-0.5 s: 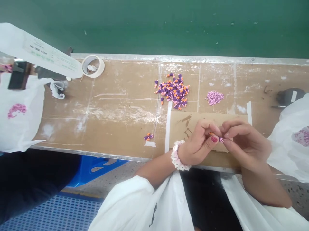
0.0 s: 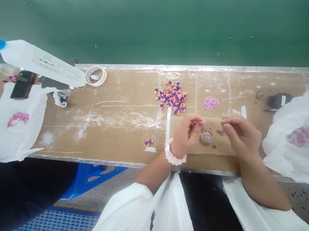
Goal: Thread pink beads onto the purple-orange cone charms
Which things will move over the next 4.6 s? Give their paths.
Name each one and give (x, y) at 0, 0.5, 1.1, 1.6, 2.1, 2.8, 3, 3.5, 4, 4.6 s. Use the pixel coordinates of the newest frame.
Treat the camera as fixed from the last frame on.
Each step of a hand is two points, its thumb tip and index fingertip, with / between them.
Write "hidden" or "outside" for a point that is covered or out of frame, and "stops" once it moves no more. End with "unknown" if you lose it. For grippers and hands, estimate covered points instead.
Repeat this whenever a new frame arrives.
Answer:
purple-orange cone charm: (201, 123) (206, 126) (212, 131) hidden hidden hidden hidden hidden hidden hidden
left hand: (202, 125)/(202, 122) (204, 129)/(205, 127) (209, 133)/(212, 132) (190, 109)/(183, 100) (194, 117)/(192, 115) (210, 128)/(209, 129) (213, 130)/(210, 132) (213, 132)/(210, 135) (212, 135)/(214, 137) (203, 124)/(206, 126)
right hand: (223, 126)/(222, 126) (214, 131)/(214, 126) (215, 134)/(216, 131) (218, 113)/(213, 109) (221, 113)/(219, 113) (216, 124)/(215, 126) (213, 130)/(211, 131) (215, 135)/(220, 136) (216, 136)/(222, 140) (215, 138)/(216, 140)

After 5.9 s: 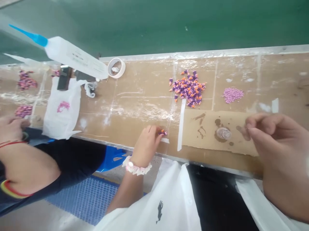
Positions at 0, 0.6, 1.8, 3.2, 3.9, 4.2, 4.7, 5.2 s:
purple-orange cone charm: (162, 132) (161, 129) (220, 124) (246, 144) (249, 147) (247, 147) (214, 110) hidden
left hand: (162, 134)/(161, 133) (161, 129)/(159, 133) (220, 120)/(217, 121) (242, 131)/(230, 130) (242, 132)/(234, 130) (241, 132)/(235, 132) (212, 103)/(207, 107) (208, 105)/(204, 101)
right hand: (246, 129)/(266, 137) (254, 122)/(276, 129) (249, 124)/(268, 133) (242, 149)/(262, 161) (243, 150)/(260, 163) (243, 149)/(258, 165) (246, 120)/(250, 121) (240, 104)/(236, 104)

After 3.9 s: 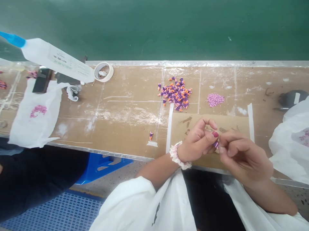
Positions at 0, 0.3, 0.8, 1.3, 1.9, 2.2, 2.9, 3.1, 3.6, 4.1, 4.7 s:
purple-orange cone charm: (216, 144) (216, 145) (193, 114) hidden hidden hidden hidden hidden hidden hidden hidden
left hand: (219, 133)/(214, 132) (217, 133)/(214, 133) (194, 108)/(192, 112) (191, 109)/(189, 106) (202, 120)/(202, 120) (200, 119)/(200, 119) (213, 129)/(212, 130) (214, 129)/(212, 132) (217, 131)/(211, 136) (214, 131)/(214, 137) (216, 134)/(215, 134)
right hand: (221, 149)/(232, 160) (221, 149)/(231, 161) (225, 123)/(228, 123) (222, 108)/(219, 108) (224, 108)/(221, 108) (225, 109)/(222, 110) (219, 123)/(217, 126) (217, 128)/(214, 131) (218, 133)/(216, 133) (217, 135)/(228, 143) (219, 135)/(228, 140)

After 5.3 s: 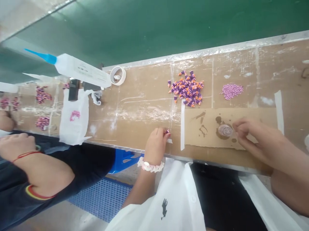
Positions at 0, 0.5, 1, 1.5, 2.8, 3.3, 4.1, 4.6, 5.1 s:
purple-orange cone charm: (167, 132) (182, 128) (210, 120) (225, 131) (230, 138) (228, 129) hidden hidden hidden
pile of purple-orange cone charms: (187, 89) (187, 89) (187, 89) (187, 89) (187, 89) (187, 89) (189, 86) (190, 39) (203, 23)
left hand: (166, 134)/(166, 137) (180, 129)/(180, 130) (210, 120)/(209, 117) (228, 127)/(224, 123) (232, 139)/(229, 135) (223, 126)/(224, 122) (206, 94)/(184, 71) (199, 44)/(188, 38) (198, 35)/(188, 12)
right hand: (239, 135)/(244, 142) (238, 137)/(237, 141) (235, 138)/(237, 144) (238, 140)/(258, 151) (239, 141)/(255, 154) (239, 134)/(251, 138) (249, 117)/(256, 122) (251, 119)/(255, 125) (255, 109)/(252, 117)

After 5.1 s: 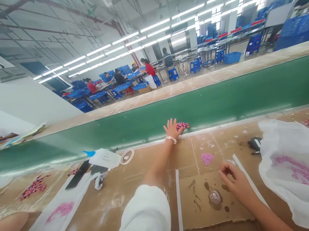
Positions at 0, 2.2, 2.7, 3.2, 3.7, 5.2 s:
pile of purple-orange cone charms: (181, 126) (231, 167) stops
white cloth holding pink beads: (287, 167) (304, 169) (301, 171) (306, 177) (300, 178) outside
left hand: (181, 127)/(175, 119) outside/(301, 211) outside/(307, 218) outside/(306, 225) outside (290, 185)/(259, 161)
right hand: (221, 169)/(224, 175) outside outside (293, 166)/(296, 163) (273, 172)/(285, 165) (278, 167)/(285, 168)

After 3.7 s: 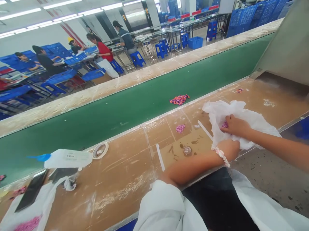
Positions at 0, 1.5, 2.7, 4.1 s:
white cloth holding pink beads: (233, 125) (238, 133) (237, 132) (182, 143)
left hand: (241, 150)/(236, 148) (226, 129)/(213, 121) (222, 134)/(217, 124) (162, 144)/(159, 142)
right hand: (221, 126)/(227, 120) (224, 123)/(227, 123) (238, 114)/(240, 112) (186, 127)/(190, 128)

